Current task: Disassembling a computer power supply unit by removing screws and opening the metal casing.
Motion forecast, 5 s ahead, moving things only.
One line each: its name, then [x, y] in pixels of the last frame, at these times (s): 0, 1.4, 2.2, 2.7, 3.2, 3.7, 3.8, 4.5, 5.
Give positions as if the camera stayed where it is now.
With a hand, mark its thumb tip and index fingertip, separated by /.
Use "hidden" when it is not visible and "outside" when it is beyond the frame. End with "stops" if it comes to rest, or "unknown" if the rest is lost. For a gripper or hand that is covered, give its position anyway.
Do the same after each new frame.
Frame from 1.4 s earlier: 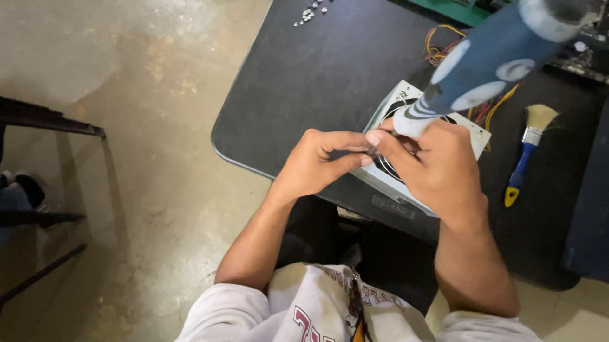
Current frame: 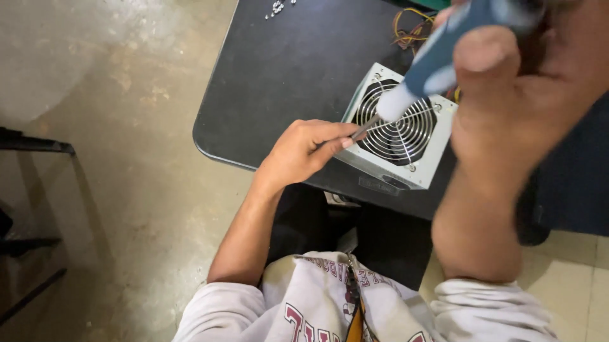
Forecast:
blue and white screwdriver: [428, 71] [408, 111] [450, 86] [421, 84] [433, 74] [420, 75] [404, 65] [394, 50] [414, 48]
left hand: [349, 141]/[364, 132] [358, 139]/[367, 126] [353, 137]/[353, 133] [363, 140]/[358, 136] [371, 138]/[347, 129] [365, 137]/[360, 129] [364, 137]/[353, 128] [357, 131]/[339, 126] [350, 134]/[349, 134]
right hand: [483, 34]/[510, 5] [444, 22]/[439, 52] [421, 38]/[408, 13] [379, 53]/[416, 9] [393, 40]/[427, 15] [391, 61]/outside [358, 77]/[392, 11] [366, 108]/[354, 72] [372, 106]/[365, 93]

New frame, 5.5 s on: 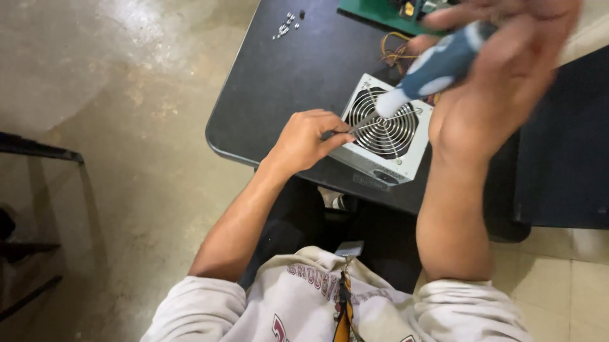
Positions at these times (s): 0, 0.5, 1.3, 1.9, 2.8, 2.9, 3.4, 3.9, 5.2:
blue and white screwdriver: [419, 81] [403, 83] [408, 104] [370, 74] [471, 147] [481, 153] [599, 157] [494, 132] [449, 163]
power supply cover with fan: [384, 125] [384, 125] [384, 125] [384, 125] [415, 130] [424, 130] [439, 134] [426, 138] [397, 140]
power supply base with circuit board and wires: [371, 168] [371, 168] [371, 168] [371, 168] hidden hidden hidden hidden [381, 182]
left hand: [353, 139]/[346, 134] [353, 132]/[362, 125] [337, 142]/[339, 137] [331, 142]/[329, 137] [404, 198]/[398, 185] [410, 202]/[406, 189] [418, 196]/[419, 185] [417, 184]/[416, 185] [310, 117]/[316, 113]
right hand: [509, 14]/outside [470, 20]/outside [367, 100]/[364, 82] [385, 63]/[347, 59] [461, 130]/[438, 133] [467, 138]/[448, 137] [566, 129]/[532, 131] [468, 139]/[491, 139] [434, 159]/[433, 160]

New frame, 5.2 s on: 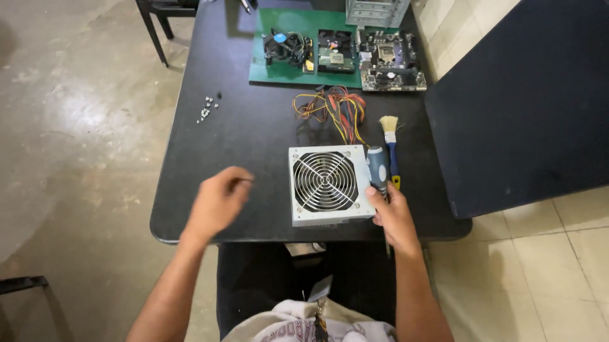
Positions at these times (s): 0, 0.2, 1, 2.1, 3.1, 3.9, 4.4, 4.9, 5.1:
blue and white screwdriver: [381, 185] [379, 183] [391, 187] [393, 186] [412, 123] [401, 161] [410, 166] [418, 191] [386, 188]
power supply cover with fan: [326, 181] [327, 181] [329, 184] [328, 182] [313, 173] [303, 168] stops
left hand: [244, 184]/[249, 179] [213, 186]/[215, 179] [195, 155]/[197, 147] [188, 131]/[174, 114] [291, 135]/[287, 150] [287, 132]/[262, 145] [287, 131]/[262, 148] [287, 131]/[274, 150] [286, 135]/[284, 134]
right hand: [367, 186]/[368, 186] [368, 187]/[369, 182] [379, 196]/[382, 195] [388, 192]/[379, 185] [409, 121]/[414, 104] [425, 154]/[408, 142] [438, 162]/[416, 143] [413, 155]/[412, 159] [399, 200]/[404, 195]

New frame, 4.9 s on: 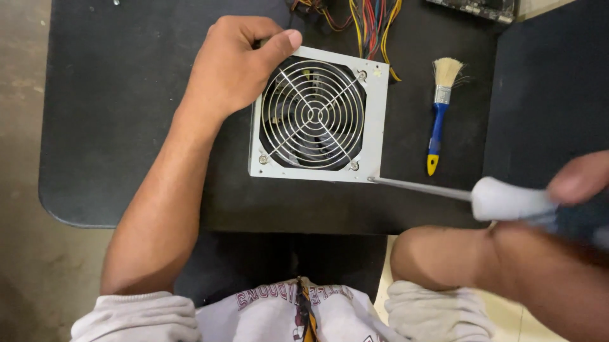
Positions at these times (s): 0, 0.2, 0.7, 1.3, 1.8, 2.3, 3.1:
blue and white screwdriver: [523, 204] [502, 211] [531, 200] [551, 226] [558, 204] [540, 186] [520, 193]
power supply cover with fan: [316, 115] [336, 136] stops
left hand: [296, 31]/[268, 66] [298, 42]/[294, 39] [419, 204]/[418, 192] [424, 210]/[428, 183] [415, 201]/[437, 188] [426, 204]/[419, 176] [413, 211]/[427, 178]
right hand: [543, 141]/[529, 144] [541, 254]/[538, 236] outside outside outside outside/[579, 125] outside

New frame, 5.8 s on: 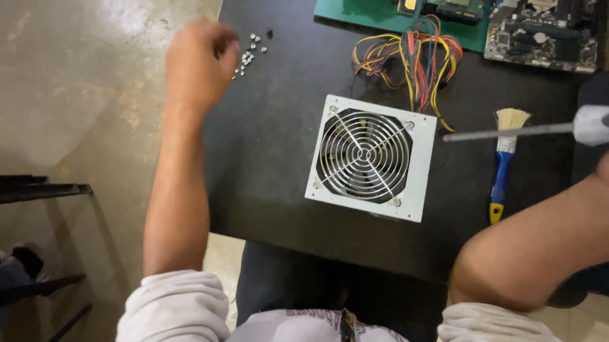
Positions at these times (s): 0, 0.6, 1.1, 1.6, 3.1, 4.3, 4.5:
blue and white screwdriver: hidden hidden [566, 123] [461, 185] outside stops
power supply cover with fan: [367, 157] [367, 157] [367, 157] [367, 157] [409, 118] [421, 114] [431, 124]
power supply base with circuit board and wires: hidden hidden hidden hidden [360, 190] [359, 193] [363, 176]
left hand: [231, 45]/[236, 46] [449, 124]/[478, 114] [381, 204]/[414, 133] [395, 224]/[432, 133] [376, 118]/[333, 61] [361, 107]/[336, 74] [369, 120]/[340, 76]

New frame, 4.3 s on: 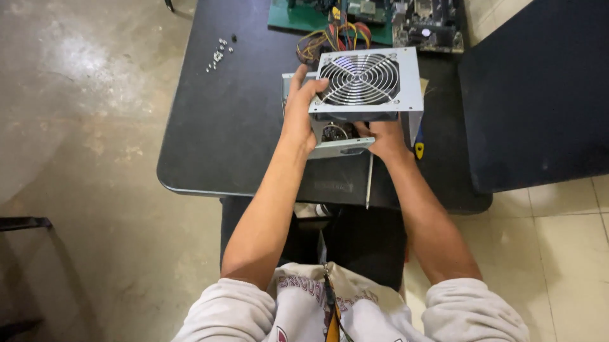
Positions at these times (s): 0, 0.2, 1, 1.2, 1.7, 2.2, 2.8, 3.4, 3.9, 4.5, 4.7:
power supply cover with fan: [364, 81] [371, 83] [369, 92] [351, 140] [212, 205] [210, 191] [213, 189] [217, 188] [234, 158] [187, 148] [168, 163]
power supply base with circuit board and wires: [331, 131] [332, 130] [329, 158] [329, 158] [329, 158] [319, 123] [334, 95] [461, 98] [439, 101] [364, 74] [310, 93]
left hand: [325, 77]/[303, 65] [331, 82]/[307, 64] [319, 96]/[323, 58] [295, 136]/[291, 71] [143, 217]/[211, 182] [170, 205]/[190, 186] [181, 197]/[197, 188] [189, 199]/[204, 175] [210, 156]/[221, 147] [152, 161]/[153, 139] [130, 180]/[142, 160]
right hand: [346, 120]/[357, 115] [363, 129]/[359, 107] [449, 125]/[419, 108] [442, 147]/[418, 110] [231, 270]/[233, 259] [334, 161]/[331, 135] [362, 135]/[369, 121] [473, 141]/[484, 125] [447, 136]/[455, 121] [366, 124]/[370, 107] [310, 134]/[309, 118]

